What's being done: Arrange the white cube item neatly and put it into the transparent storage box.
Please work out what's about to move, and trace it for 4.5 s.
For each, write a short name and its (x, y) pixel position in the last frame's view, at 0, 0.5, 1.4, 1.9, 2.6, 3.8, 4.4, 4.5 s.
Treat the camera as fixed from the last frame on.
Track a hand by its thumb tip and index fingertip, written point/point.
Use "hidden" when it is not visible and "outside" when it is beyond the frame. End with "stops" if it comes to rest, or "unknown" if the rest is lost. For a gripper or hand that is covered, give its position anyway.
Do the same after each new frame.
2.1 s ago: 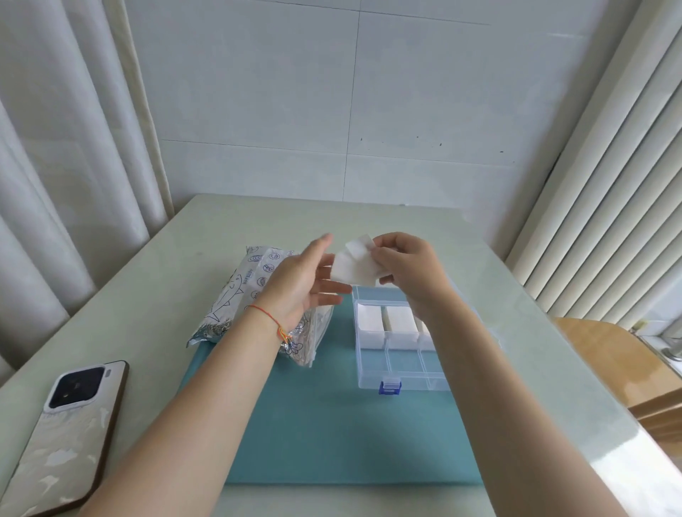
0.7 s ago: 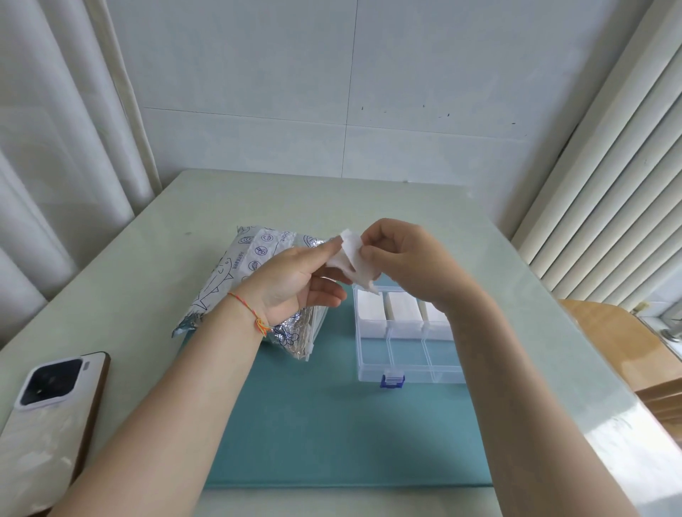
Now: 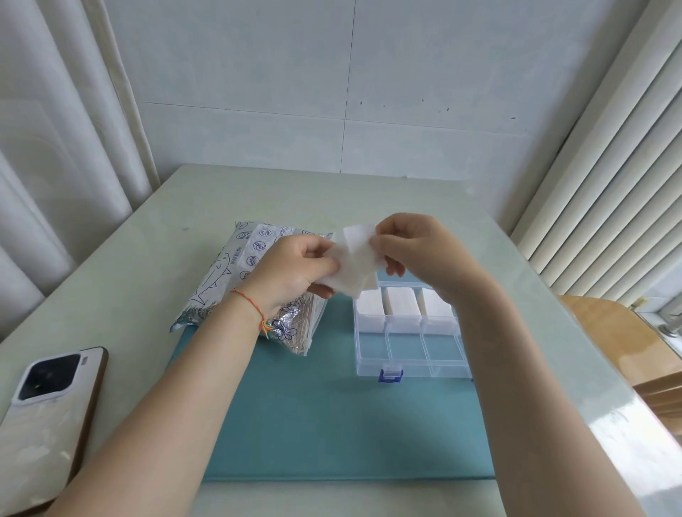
small stack of white pads: (353, 260) (354, 273) (352, 263) (351, 260) (343, 265) (334, 268) (343, 257) (343, 257)
left hand: (335, 263)/(346, 257) (347, 262)/(359, 261) (345, 247)/(350, 244) (334, 258)/(331, 238) (329, 254)/(341, 252) (337, 250)/(344, 251) (333, 245)/(344, 250) (340, 240)/(348, 249)
right hand: (380, 243)/(376, 248) (359, 251)/(369, 259) (354, 239)/(360, 241) (387, 218)/(386, 223) (344, 257)/(353, 254) (344, 266)/(336, 257) (353, 249)/(360, 236) (351, 244)/(366, 239)

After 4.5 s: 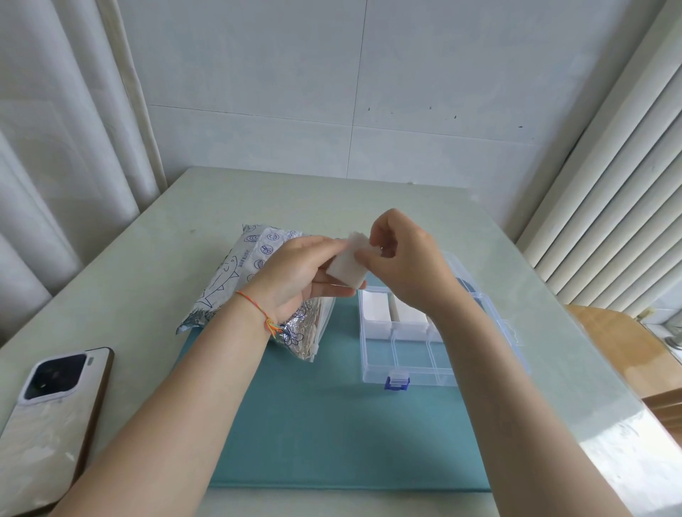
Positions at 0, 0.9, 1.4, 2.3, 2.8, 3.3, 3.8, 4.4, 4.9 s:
small stack of white pads: (351, 262) (333, 266) (326, 275) (354, 266) (347, 262) (358, 267) (360, 280) (352, 275) (352, 280)
left hand: (349, 245)/(356, 254) (337, 226)/(359, 247) (329, 223)/(346, 253) (367, 289)/(378, 267) (367, 276)/(358, 275) (372, 284)/(379, 280) (372, 278)/(385, 275) (356, 232)/(369, 260) (365, 258)/(356, 254)
right hand: (360, 250)/(374, 245) (317, 287)/(331, 212) (315, 302)/(307, 219) (351, 267)/(342, 264) (357, 256)/(351, 255) (367, 252)/(362, 250) (374, 244)/(369, 235) (385, 253)/(367, 252) (385, 249)/(364, 245)

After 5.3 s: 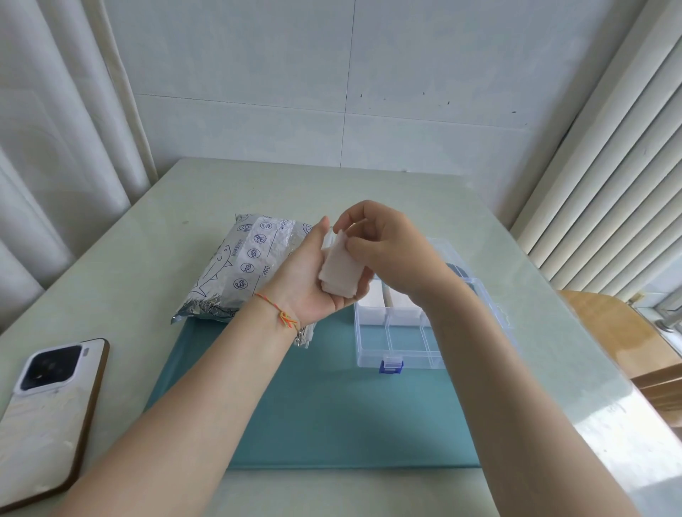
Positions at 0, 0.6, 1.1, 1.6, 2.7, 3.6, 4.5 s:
small stack of white pads: (341, 265) (340, 272) (333, 267) (407, 254) (494, 294) (478, 312) (482, 316)
left hand: (334, 216)/(367, 241) (332, 220)/(368, 238) (323, 210)/(367, 243) (394, 249)/(403, 252) (448, 291)/(454, 300) (450, 289)/(444, 303) (450, 293)/(443, 302)
right hand: (356, 241)/(337, 232) (348, 246)/(330, 237) (321, 293)/(341, 258) (380, 275)/(400, 243) (487, 284)/(473, 281) (474, 285)/(475, 293) (455, 273)/(474, 302)

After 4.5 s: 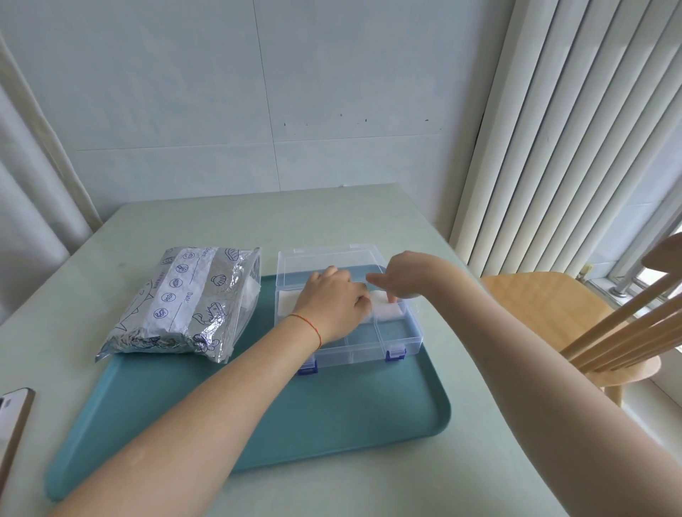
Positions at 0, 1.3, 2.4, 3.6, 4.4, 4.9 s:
small stack of white pads: (387, 306) (367, 304) hidden hidden hidden hidden
small stack of white pads: hidden hidden (246, 228) (233, 281) (238, 285) (243, 266)
left hand: (363, 290)/(365, 300) (205, 262)/(205, 278) (234, 233)/(241, 248) (227, 227)/(256, 258) (236, 227)/(260, 265) (240, 227)/(255, 224)
right hand: (370, 271)/(395, 296) (241, 283)/(244, 271) (273, 234)/(262, 234) (221, 312)/(227, 247) (231, 313)/(236, 264) (256, 252)/(265, 260)

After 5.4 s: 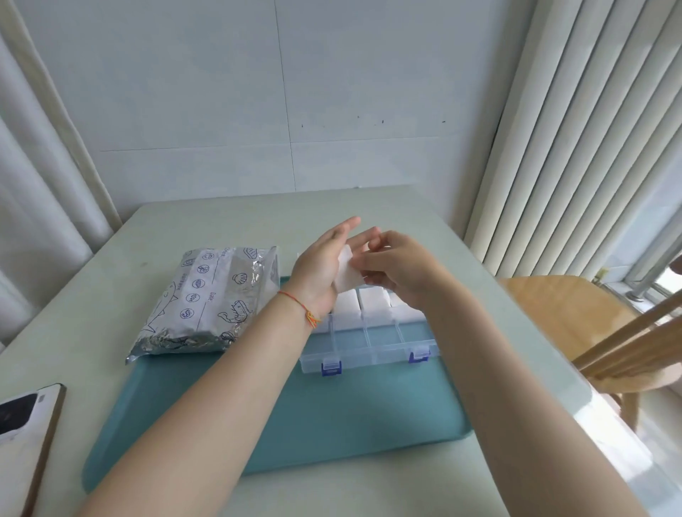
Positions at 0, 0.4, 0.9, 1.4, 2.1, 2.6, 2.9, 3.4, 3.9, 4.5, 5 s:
small stack of white pads: (347, 270) (411, 283) (385, 301) (389, 314) (391, 310) (391, 310) (391, 310) hidden hidden hidden hidden
small stack of white pads: hidden hidden hidden hidden hidden hidden hidden (264, 273) (290, 251) (282, 250) (282, 260)
printed silver foil bag: (208, 301) (208, 301) (208, 301) (208, 301) (208, 301) (208, 302) (203, 300) (196, 301) stops
left hand: (345, 226)/(359, 221) (403, 319)/(385, 269) (384, 321)/(376, 283) (383, 315)/(386, 303) (304, 264)/(297, 264) (238, 278)/(231, 296) (234, 269)/(231, 288) (234, 270)/(230, 289) (280, 246)/(280, 261) (278, 233)/(293, 237) (268, 237)/(299, 245)
right hand: (354, 264)/(366, 251) (422, 281)/(422, 272) (408, 295)/(396, 285) (377, 288)/(389, 288) (358, 263)/(353, 270) (246, 288)/(280, 288) (245, 294)/(276, 279) (283, 272)/(288, 273) (298, 256)/(304, 269) (290, 232)/(291, 250) (299, 240)/(293, 248)

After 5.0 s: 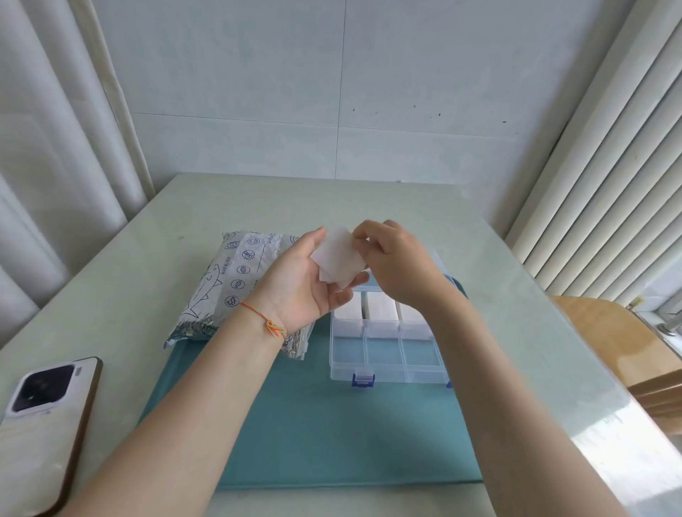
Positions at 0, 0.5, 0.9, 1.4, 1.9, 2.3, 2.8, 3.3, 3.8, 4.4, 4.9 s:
small stack of white pads: (339, 257) (336, 261) (334, 272) (330, 283) (328, 283) (329, 284) (331, 285) (329, 286) (340, 264) (323, 286) (329, 282)
left hand: (328, 230)/(359, 243) (328, 226)/(360, 248) (339, 235)/(373, 268) (358, 264)/(363, 253) (352, 267)/(355, 252) (357, 267)/(362, 259) (358, 264)/(361, 255) (359, 268)/(357, 259) (370, 286)/(371, 264) (349, 270)/(353, 264) (350, 266)/(350, 262)
right hand: (359, 237)/(352, 244) (361, 242)/(361, 251) (368, 248)/(365, 258) (325, 288)/(332, 230) (317, 304)/(319, 243) (316, 304)/(318, 229) (318, 312)/(309, 235) (322, 300)/(311, 226) (335, 243)/(339, 258) (306, 310)/(307, 235) (316, 287)/(310, 232)

